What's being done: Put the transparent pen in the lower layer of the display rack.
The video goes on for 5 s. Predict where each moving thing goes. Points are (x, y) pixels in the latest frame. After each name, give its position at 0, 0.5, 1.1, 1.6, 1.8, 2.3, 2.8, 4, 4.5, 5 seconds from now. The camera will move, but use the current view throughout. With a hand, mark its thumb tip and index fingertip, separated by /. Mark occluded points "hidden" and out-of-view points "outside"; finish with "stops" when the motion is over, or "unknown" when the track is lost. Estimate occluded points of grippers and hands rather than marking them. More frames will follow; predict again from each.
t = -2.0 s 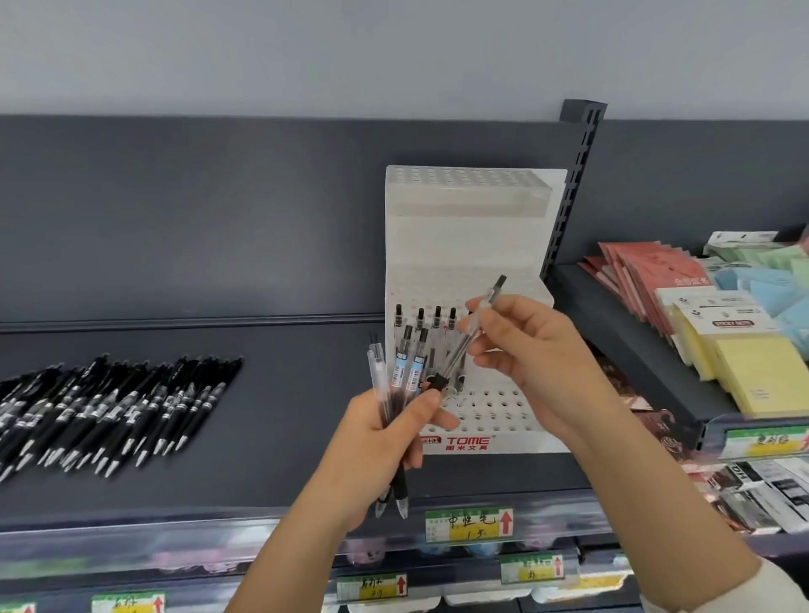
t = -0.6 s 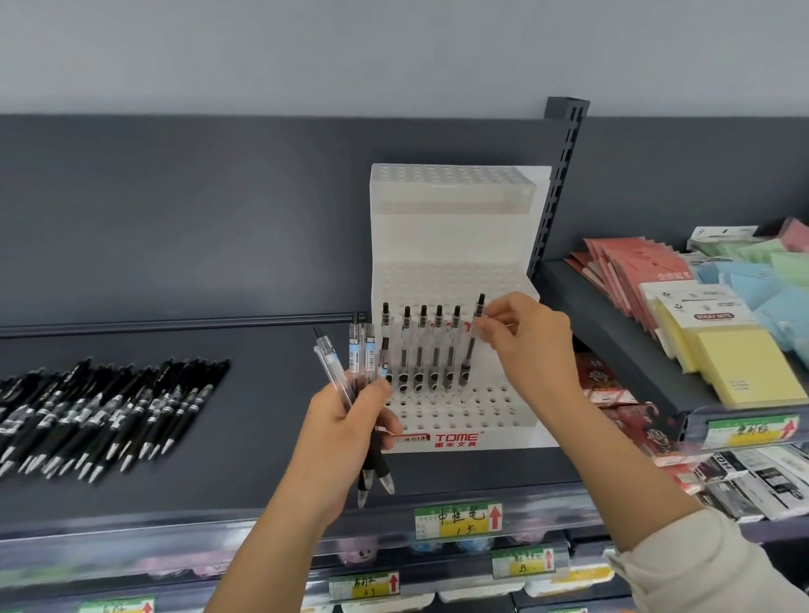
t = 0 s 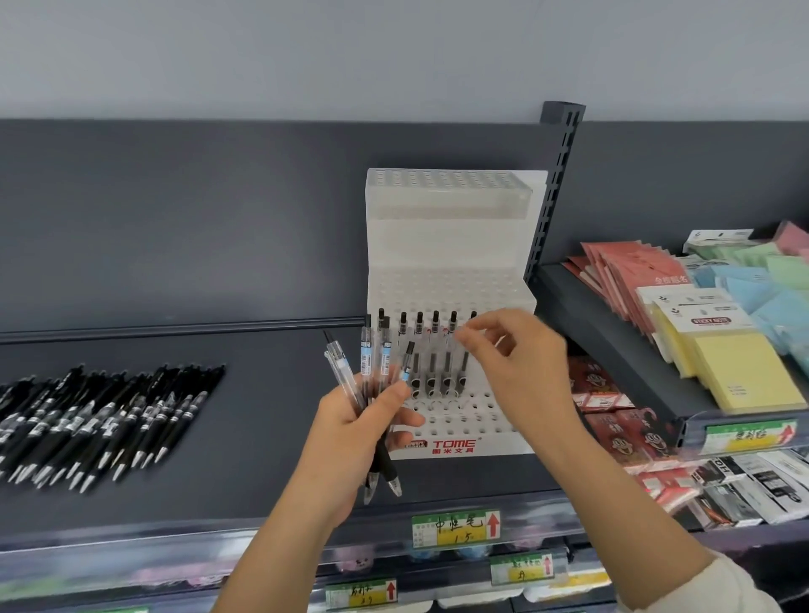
bunch of transparent pens: (373, 407) (377, 402) (359, 392) (398, 404) (407, 405) (366, 376) (368, 388) hidden hidden hidden
transparent pen with black grip: (399, 386) (466, 356) (483, 346) stops
transparent pen with black grip: hidden hidden hidden hidden (434, 378) (527, 304) (498, 349) stops
transparent pen with black grip: hidden hidden hidden hidden hidden hidden hidden (527, 331) (519, 348) (519, 347)
transparent pen with black grip: hidden hidden hidden hidden hidden hidden hidden (365, 384) (370, 374) (377, 338)
left hand: (405, 382)/(415, 379) (402, 376)/(421, 369) (379, 359)/(395, 343) (424, 376)/(440, 389) (436, 385)/(452, 389) (390, 357)/(412, 348) (386, 373)/(406, 376) (357, 352)/(391, 342) (373, 342)/(380, 323) (376, 322)/(369, 301)
right hand: (458, 325)/(461, 323) (477, 314)/(480, 314) (478, 321)/(488, 324) (482, 321)/(486, 321) (437, 362)/(421, 352) (532, 281)/(539, 282) (495, 333)/(504, 334) (529, 306)/(537, 312) (516, 331)/(524, 337) (515, 333)/(522, 336)

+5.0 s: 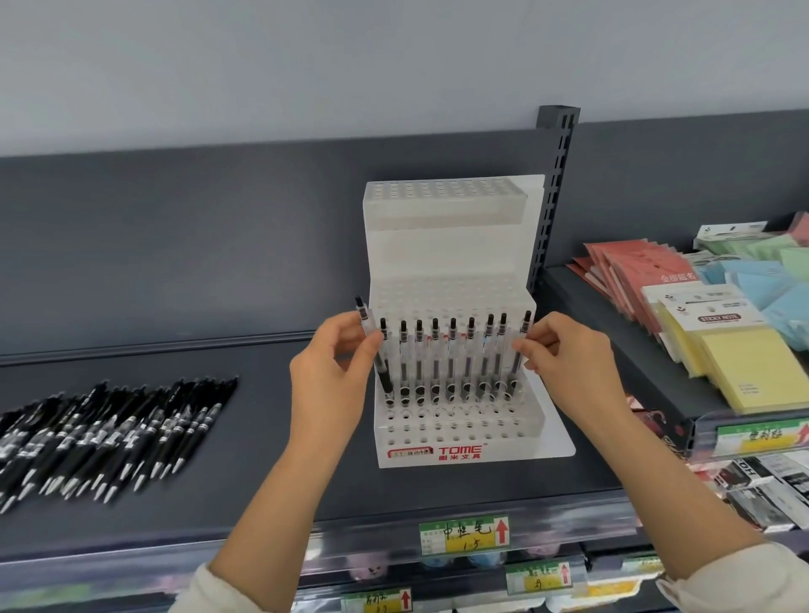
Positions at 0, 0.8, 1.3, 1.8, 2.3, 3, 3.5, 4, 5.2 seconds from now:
transparent pen with black grip: (374, 348) (387, 370) stops
left hand: (376, 331)/(369, 311) (380, 363)/(380, 352) (381, 373)/(372, 361) (110, 471)/(113, 452) outside outside outside outside outside
right hand: (516, 337)/(524, 340) (517, 336)/(523, 340) (518, 337)/(531, 334) (277, 399)/(285, 383) outside outside outside outside outside

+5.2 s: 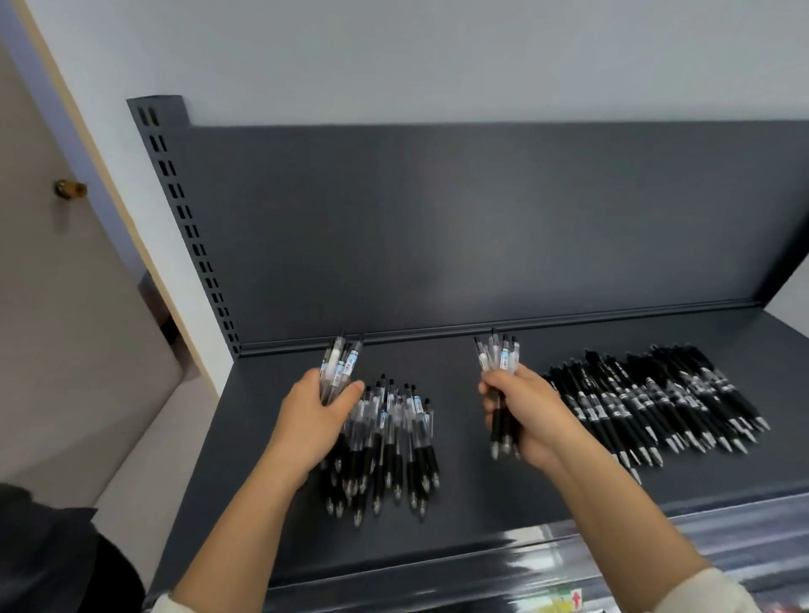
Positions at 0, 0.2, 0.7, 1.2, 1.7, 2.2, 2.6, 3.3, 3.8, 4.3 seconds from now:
bunch of transparent pens: (331, 398) (432, 404) outside outside outside outside outside outside outside outside
bunch of transparent pens: (501, 396) (557, 403) outside outside outside hidden hidden hidden hidden hidden
left hand: (360, 378)/(336, 400) (460, 378)/(452, 394) outside outside outside outside outside outside outside outside
right hand: (479, 377)/(483, 376) (530, 374)/(521, 365) outside outside outside outside outside outside outside outside

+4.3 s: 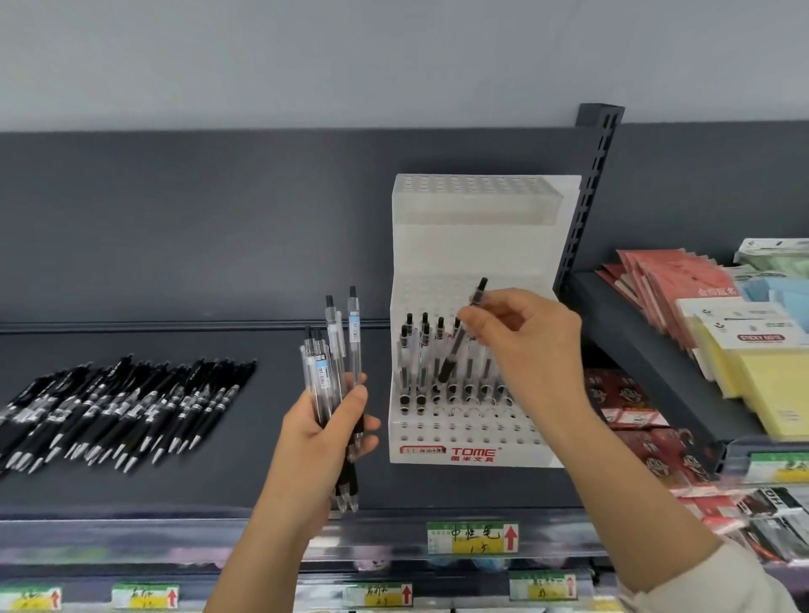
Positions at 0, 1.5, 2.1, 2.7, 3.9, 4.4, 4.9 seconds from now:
bunch of transparent pens: (336, 404) (341, 409) (357, 422) (357, 432) (367, 429) (365, 424) (349, 409)
transparent pen with black grip: (461, 332) (438, 369) stops
transparent pen with black grip: hidden (468, 349) (455, 367) stops
transparent pen with black grip: hidden hidden hidden (502, 341) (476, 369) stops
transparent pen with black grip: hidden hidden hidden hidden hidden (458, 402) (504, 353)
left hand: (360, 386)/(367, 375) (371, 394)/(373, 380) (393, 407)/(396, 390) (394, 404)/(398, 407) (401, 407)/(398, 398) (398, 398)/(407, 402) (384, 384)/(388, 392)
right hand: (461, 306)/(466, 299) (469, 324)/(470, 326) (442, 354)/(445, 358) (504, 329)/(507, 322) (451, 369)/(456, 357) (480, 374)/(474, 374) (516, 326)/(511, 326)

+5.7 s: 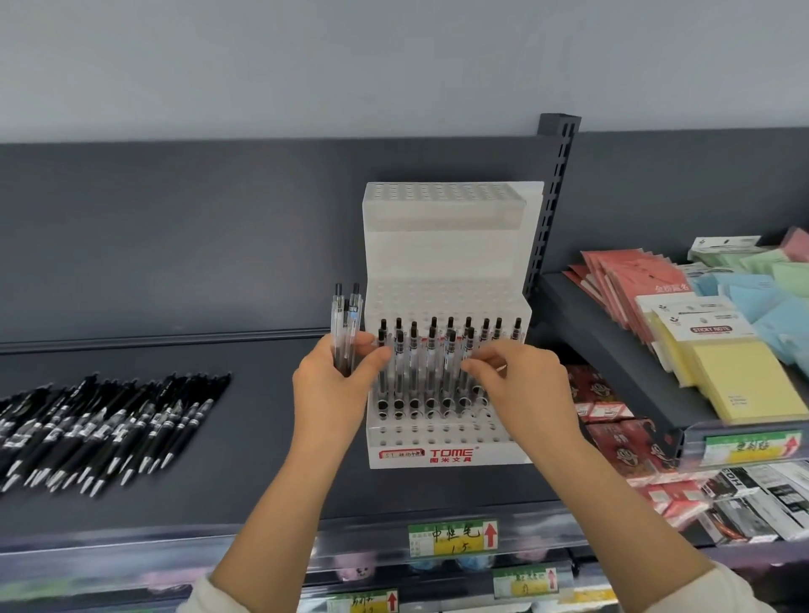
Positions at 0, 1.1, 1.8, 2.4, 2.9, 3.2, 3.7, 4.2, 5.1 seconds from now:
bunch of transparent pens: (345, 348) (337, 407) (378, 428) hidden hidden hidden hidden hidden hidden
transparent pen with black grip: hidden (514, 347) (484, 369) stops
transparent pen with black grip: hidden hidden hidden (477, 397) (506, 362) (501, 368) stops
transparent pen with black grip: hidden hidden hidden (391, 415) (383, 401) (402, 401) (518, 395) (529, 360) (509, 376)
left hand: (381, 341)/(371, 337) (352, 386)/(376, 375) (395, 405)/(411, 396) (417, 411)/(442, 412) (376, 381)/(402, 384) (404, 399)/(417, 387) (452, 420)/(452, 410) (387, 416)/(382, 406) (105, 509)/(87, 474)
right hand: (465, 352)/(467, 352) (530, 324)/(525, 319) (490, 355)/(492, 364) (501, 377)/(493, 373) (512, 337)/(510, 334) (501, 346)/(505, 346) (528, 378)/(523, 376) (529, 333)/(534, 341) (294, 446)/(302, 406)

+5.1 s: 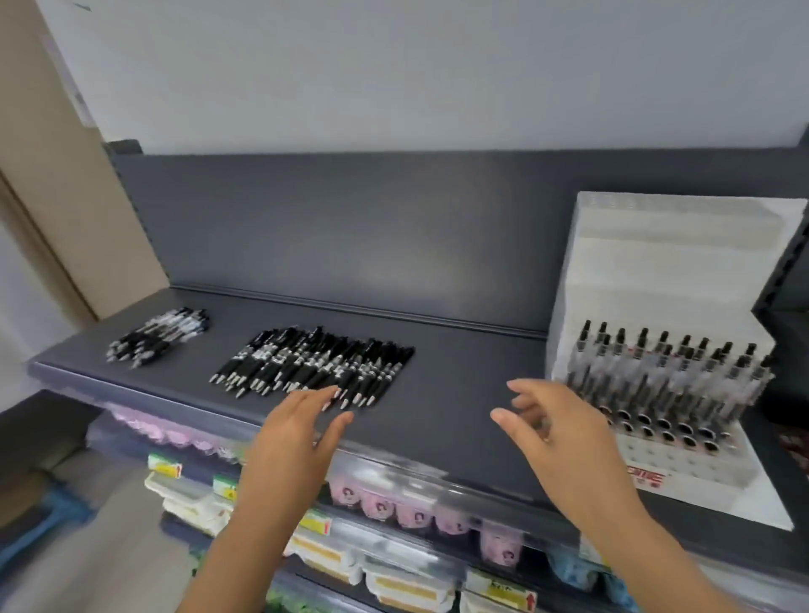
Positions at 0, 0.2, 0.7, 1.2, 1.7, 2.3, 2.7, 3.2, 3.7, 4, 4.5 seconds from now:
bunch of transparent pens: hidden hidden hidden hidden hidden (148, 338) (139, 328) (140, 323) (131, 315) (111, 297) (167, 351)
bunch of transparent pens: hidden hidden hidden hidden hidden (174, 343) (189, 349) (199, 348) (205, 333) (184, 330) (197, 384)
left hand: (346, 416)/(335, 389) (193, 420)/(181, 386) (70, 376)/(63, 349) (90, 338)/(83, 316) (141, 324)/(143, 316) (149, 338)/(153, 328) (137, 325)/(143, 326) (133, 329)/(138, 325) (129, 324)/(132, 323) (119, 302)/(118, 306) (164, 368)/(176, 363)
right hand: (494, 409)/(500, 379) (352, 384)/(378, 346) (162, 355)/(199, 319) (154, 325)/(189, 308) (164, 326)/(212, 311) (157, 335)/(201, 325) (177, 338)/(205, 328) (191, 338)/(207, 334) (197, 313)/(203, 324) (190, 305)/(185, 308) (212, 348)/(214, 342)

